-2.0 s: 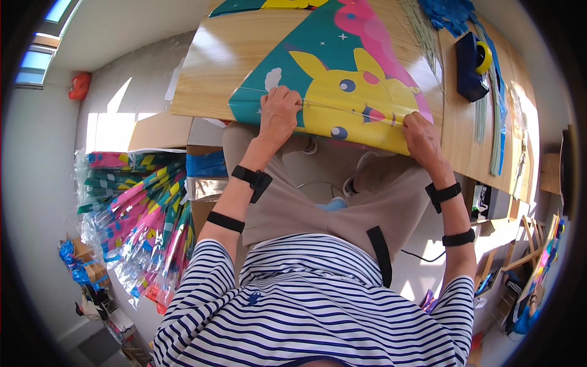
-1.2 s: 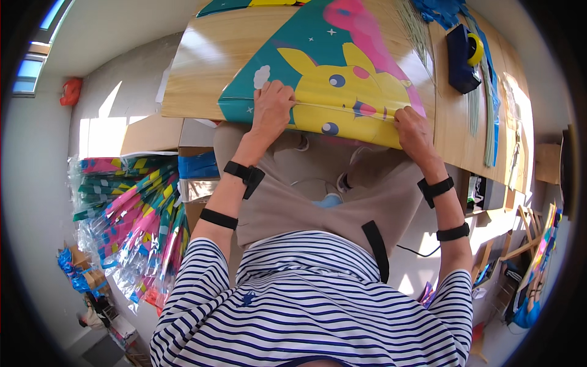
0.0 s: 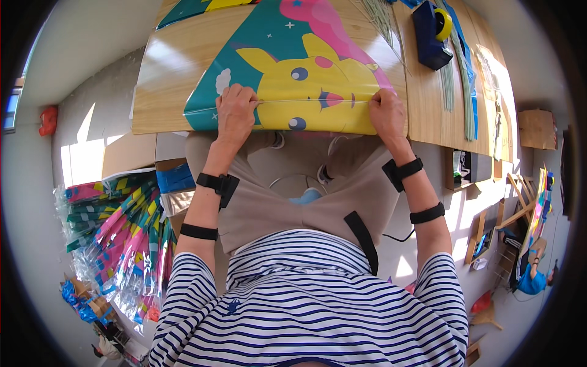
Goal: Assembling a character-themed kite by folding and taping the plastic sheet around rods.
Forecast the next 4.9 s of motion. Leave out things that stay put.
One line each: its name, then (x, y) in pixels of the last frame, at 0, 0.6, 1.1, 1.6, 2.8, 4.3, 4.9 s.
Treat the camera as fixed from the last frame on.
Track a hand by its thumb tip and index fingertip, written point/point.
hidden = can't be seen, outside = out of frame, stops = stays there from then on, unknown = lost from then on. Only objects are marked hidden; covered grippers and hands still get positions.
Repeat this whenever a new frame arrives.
right hand: (376, 99)/(376, 100) (372, 99)/(376, 101) (369, 100)/(376, 101) (371, 97)/(379, 101) (371, 99)/(377, 101) (363, 99)/(377, 103) unknown

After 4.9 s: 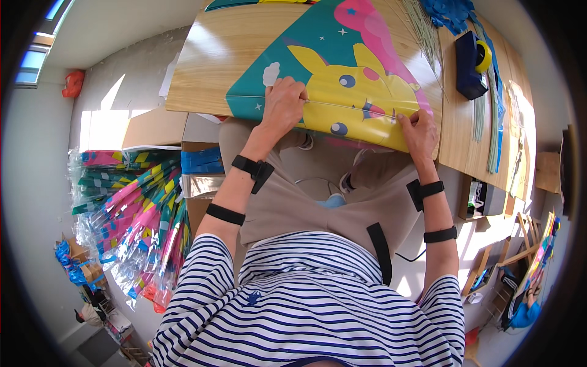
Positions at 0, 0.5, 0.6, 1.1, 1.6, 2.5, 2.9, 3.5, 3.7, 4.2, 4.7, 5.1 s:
left hand: (301, 98)/(302, 99) (304, 99)/(305, 99) (304, 99)/(306, 100) (305, 100)/(306, 100) (305, 100)/(305, 99) (303, 100)/(302, 98) (302, 101)/(302, 99) (302, 102)/(302, 99) (296, 101)/(297, 97) (287, 132)/(286, 128) (288, 145)/(288, 142) (286, 150)/(285, 146)

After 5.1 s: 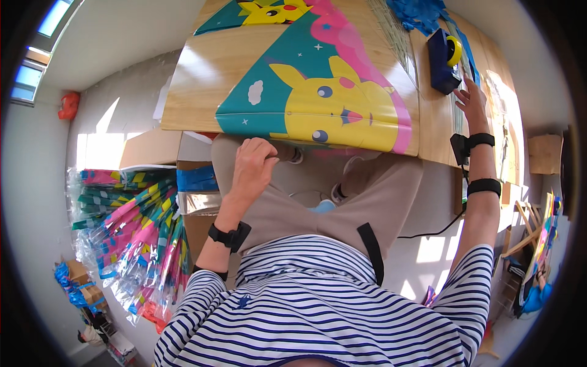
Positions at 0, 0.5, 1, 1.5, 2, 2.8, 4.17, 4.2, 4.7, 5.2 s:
thin pale kite rod: hidden hidden hidden (460, 105) (461, 98) (307, 97) (307, 102) (308, 101) (302, 109) (294, 128)
left hand: (273, 159)/(272, 154) (260, 164)/(257, 159) (269, 160)/(268, 154) (281, 158)/(281, 152) (294, 150)/(295, 142) (302, 97)/(310, 92) (302, 101)/(306, 102) (302, 101)/(305, 102) (292, 102)/(296, 105) (280, 114)/(283, 116)
right hand: (466, 75)/(464, 79) (470, 80)/(469, 88) (455, 122)/(460, 125) (462, 121)/(462, 123) (463, 124)/(462, 126) (387, 181)/(389, 182) (376, 185)/(379, 186) (375, 185)/(378, 186) (402, 148)/(400, 143) (462, 81)/(461, 81)

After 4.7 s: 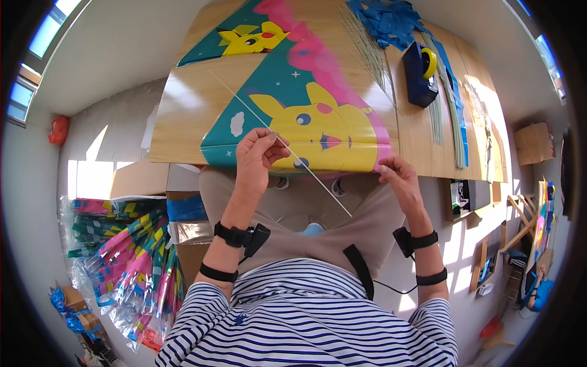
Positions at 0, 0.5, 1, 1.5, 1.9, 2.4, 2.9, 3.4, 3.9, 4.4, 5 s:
thin pale kite rod: (280, 140) (274, 159) (270, 155) (292, 154) (377, 147) (418, 155) (419, 98) (417, 146) (427, 156) (423, 148) (419, 107)
strip of clear tape: hidden hidden (426, 89) (429, 91) (452, 153) (440, 155) (451, 162) (440, 176) (437, 174) (436, 170) (439, 179)
left hand: (270, 135)/(274, 137) (260, 146)/(263, 148) (261, 148)/(263, 150) (280, 141)/(283, 143) (373, 138)/(374, 140) (418, 148)/(418, 149) (419, 92)/(420, 92) (418, 126)/(420, 129) (427, 141)/(429, 143) (423, 135)/(424, 135) (418, 91)/(419, 92)
right hand: (381, 167)/(379, 162) (438, 91)/(438, 90) (428, 80)/(430, 86) (435, 90)/(435, 94) (453, 208)/(448, 210) (437, 215)/(434, 216) (449, 231)/(446, 232) (434, 240)/(432, 241) (431, 241)/(428, 243) (430, 242)/(428, 243) (433, 270)/(431, 271)

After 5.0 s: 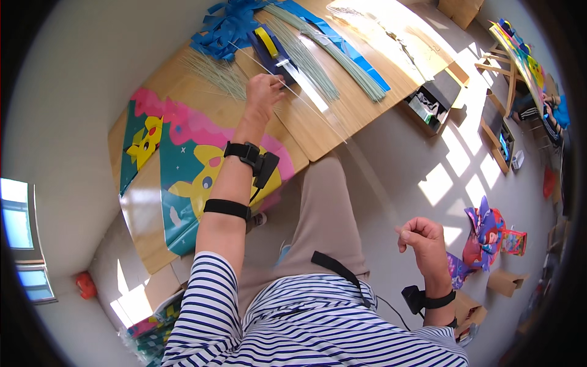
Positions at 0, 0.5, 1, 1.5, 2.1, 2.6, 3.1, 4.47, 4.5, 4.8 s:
thin pale kite rod: (288, 88) (332, 157) (337, 156) (336, 153) (289, 84) (328, 155) (338, 160) (336, 148) stops
strip of clear tape: (347, 142) (351, 158) (346, 154) (344, 151) (342, 144) (348, 160) (344, 158) (338, 148) stops
left hand: (274, 76)/(277, 75) (319, 142)/(321, 141) (328, 144)/(329, 143) (326, 145)/(328, 143) (281, 79)/(282, 77) (318, 144)/(319, 143) (328, 150)/(330, 150) (279, 70)/(283, 72) stops
right hand: (402, 234)/(402, 236) (393, 233)/(393, 235) (392, 236)/(391, 237) (392, 235)/(391, 236) (399, 241)/(399, 243) (392, 236)/(391, 237) (390, 238)/(390, 239) (392, 232)/(393, 233) stops

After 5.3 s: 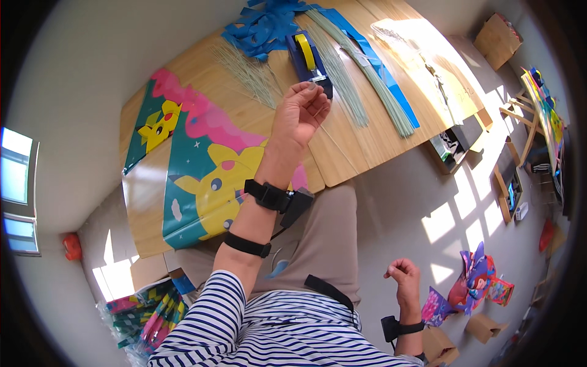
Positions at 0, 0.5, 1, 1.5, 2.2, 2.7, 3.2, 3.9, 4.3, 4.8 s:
thin pale kite rod: (353, 179) (280, 201) (203, 250) (191, 247) (198, 224) (207, 215) (209, 212) (211, 211) stops
strip of clear tape: (355, 179) (282, 201) (203, 250) (192, 247) (199, 223) (207, 214) (210, 211) (212, 210) stops
left hand: (310, 86)/(307, 84) (163, 155)/(160, 148) (114, 249)/(113, 248) (128, 265)/(124, 260) (148, 242)/(145, 241) (161, 237)/(155, 233) (158, 235)/(153, 232) (161, 235)/(157, 233) stops
right hand: (390, 269)/(391, 268) (378, 254)/(380, 252) (347, 233)/(347, 227) (309, 193)/(308, 189) (287, 174)/(285, 168) (285, 170)/(279, 164) (285, 166)/(281, 161) (290, 162)/(287, 159) stops

